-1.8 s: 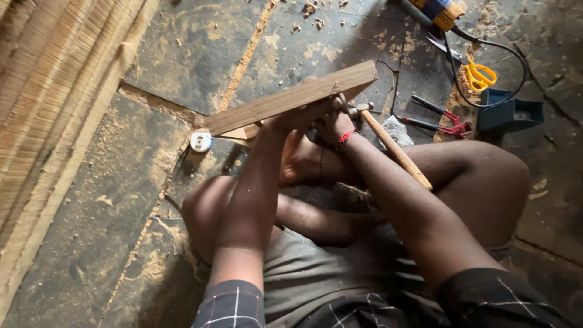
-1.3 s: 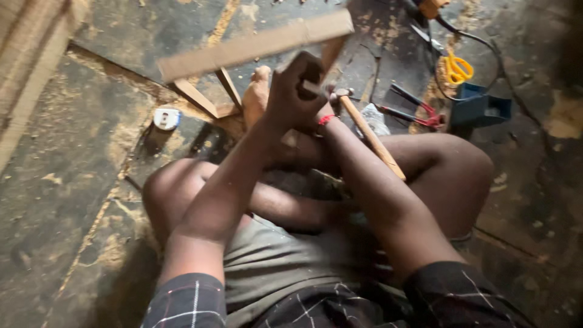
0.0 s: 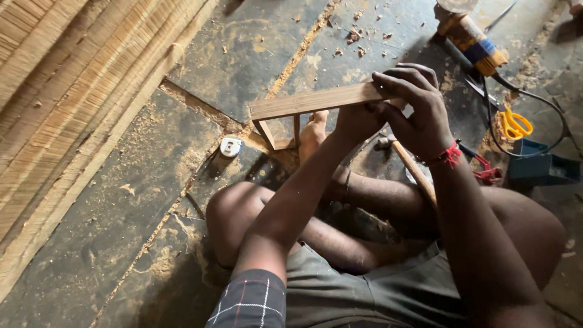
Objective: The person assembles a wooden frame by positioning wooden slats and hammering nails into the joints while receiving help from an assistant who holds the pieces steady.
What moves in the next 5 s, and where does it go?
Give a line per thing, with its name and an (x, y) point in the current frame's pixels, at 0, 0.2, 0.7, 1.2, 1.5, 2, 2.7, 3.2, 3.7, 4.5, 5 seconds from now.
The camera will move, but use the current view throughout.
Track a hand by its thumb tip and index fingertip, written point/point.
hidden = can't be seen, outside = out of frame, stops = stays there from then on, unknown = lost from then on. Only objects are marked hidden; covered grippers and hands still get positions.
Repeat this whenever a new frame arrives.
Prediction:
wooden frame: (319, 103) (319, 103) (317, 104) (322, 107) (321, 108) (329, 106) (331, 104) (330, 108) (327, 105) (337, 103) (342, 99)
short wooden slat: hidden hidden (354, 114) (349, 114) (352, 113) (352, 114) (353, 115) (352, 118) (349, 117) (368, 117) (357, 119)
left hand: (392, 105)/(387, 95) (393, 102)/(382, 90) (379, 111)/(373, 100) (377, 110)/(363, 93) (378, 111)/(363, 91) (377, 116)/(365, 94) (382, 113)/(370, 90) (381, 117)/(369, 93) (379, 114)/(367, 90) (377, 117)/(366, 93) (361, 49)/(347, 68)
right hand: (379, 108)/(378, 76) (388, 101)/(378, 75) (390, 99)/(377, 76) (391, 102)/(382, 80) (393, 101)/(381, 82) (411, 104)/(410, 86) (347, 151)/(350, 143) (345, 145)/(350, 141) (350, 151)/(349, 133) (372, 126)/(369, 103) (357, 122)/(362, 105)

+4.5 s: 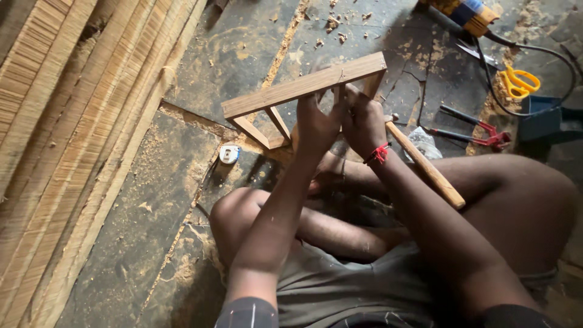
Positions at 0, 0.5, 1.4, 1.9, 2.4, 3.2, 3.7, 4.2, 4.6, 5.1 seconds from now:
wooden frame: (305, 88) (310, 83) (316, 81) (318, 82) (314, 80) (316, 79) stops
hammer with wooden handle: (415, 156) (415, 156) (397, 146) (347, 171) (328, 148) (330, 136) (331, 131) (333, 150) (335, 146) (334, 132)
left hand: (346, 97)/(331, 75) (317, 29)/(309, 51) (337, 55)/(333, 57) (335, 53)/(332, 51) (331, 49)/(327, 36) (330, 49)/(326, 42) (330, 49)/(328, 40) (333, 53)/(325, 44) (333, 53)/(327, 50) (333, 51)/(321, 56)
right hand: (347, 106)/(340, 83) (331, 104)/(333, 86) (406, 177)/(418, 170) (373, 226)/(370, 194) (352, 200)/(346, 166) (347, 197)/(345, 162) (345, 192)/(345, 156) (354, 199)/(350, 165) (358, 203)/(354, 169) (351, 186)/(349, 151)

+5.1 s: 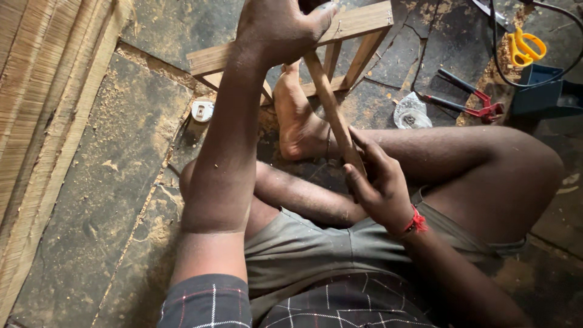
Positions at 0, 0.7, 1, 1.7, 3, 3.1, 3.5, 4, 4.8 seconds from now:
hammer with wooden handle: (331, 107) (328, 108) (330, 109) (334, 113) (360, 110) (359, 108) (359, 108) (358, 104) (369, 118)
right hand: (346, 168)/(346, 130) (344, 172)/(344, 133) (345, 173)/(346, 134) (351, 180)/(350, 142) (358, 170)/(373, 137) (358, 169)/(374, 135) (358, 171)/(374, 136) (359, 165)/(373, 127) (369, 179)/(383, 143)

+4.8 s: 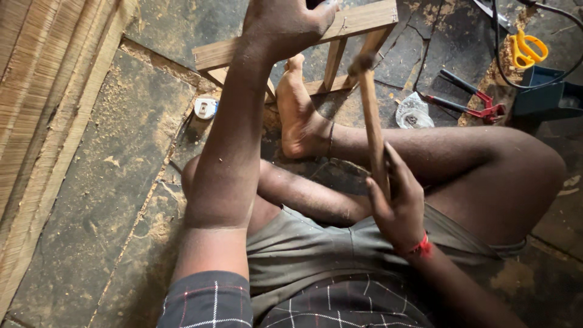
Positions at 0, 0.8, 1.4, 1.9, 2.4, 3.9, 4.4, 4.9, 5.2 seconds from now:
wooden frame: (319, 36) (309, 32) (311, 36) (309, 34) (310, 34) (310, 31) (311, 21) (313, 30) (312, 30)
hammer with wooden handle: (372, 118) (381, 80) (375, 78) (386, 79) (416, 65) (400, 83) (404, 87) (372, 110) (357, 116)
left hand: (332, 0)/(317, 9) (327, 1)/outside (329, 5)/outside (337, 34)/outside (330, 38)/outside (332, 31)/outside (331, 37)/(327, 3) (330, 42)/(319, 15) (334, 41)/(320, 11)
right hand: (370, 179)/(385, 143) (386, 82)/(391, 69) (382, 83)/(387, 69) (396, 89)/(397, 74) (419, 97)/(423, 76) (407, 114)/(414, 93) (409, 118)/(416, 97) (391, 135)/(388, 112) (380, 140)/(375, 118)

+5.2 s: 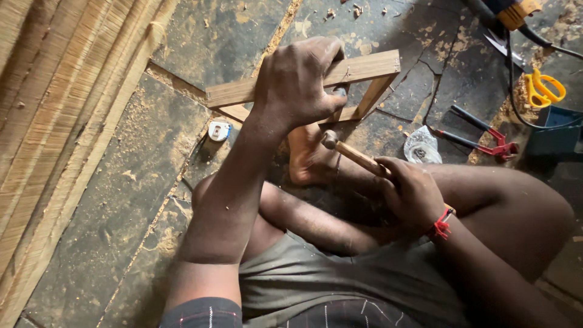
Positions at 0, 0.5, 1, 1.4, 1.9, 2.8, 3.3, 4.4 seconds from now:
short wooden slat: (338, 108) (338, 105) (336, 102) (339, 105) (341, 100) stops
left hand: (340, 91)/(327, 63) (337, 90)/(329, 65) (339, 93)/(328, 65) (344, 90)/(330, 58) (343, 80)/(335, 42) (350, 93)/(335, 52) (349, 87)/(339, 53) (350, 84)/(333, 48)
right hand: (382, 181)/(379, 159) (381, 174)/(383, 158) (382, 173)/(381, 159) (376, 167)/(380, 162) (358, 106)/(360, 82) (352, 89)/(347, 81) stops

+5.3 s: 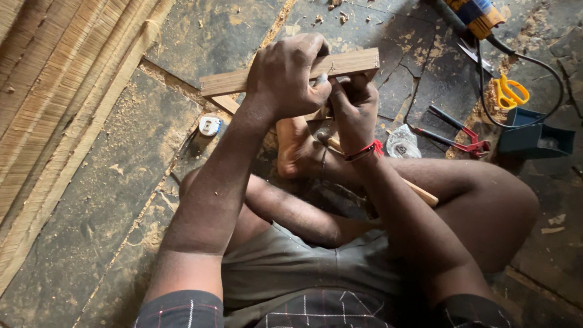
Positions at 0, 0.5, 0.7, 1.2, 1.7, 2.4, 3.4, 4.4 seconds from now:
right hand: (334, 84)/(333, 83) (334, 84)/(333, 80) (333, 82)/(333, 78) (331, 80)/(332, 82) (331, 82)/(332, 84) (335, 97)/(338, 72) (334, 82)/(331, 78) (337, 84)/(335, 80)

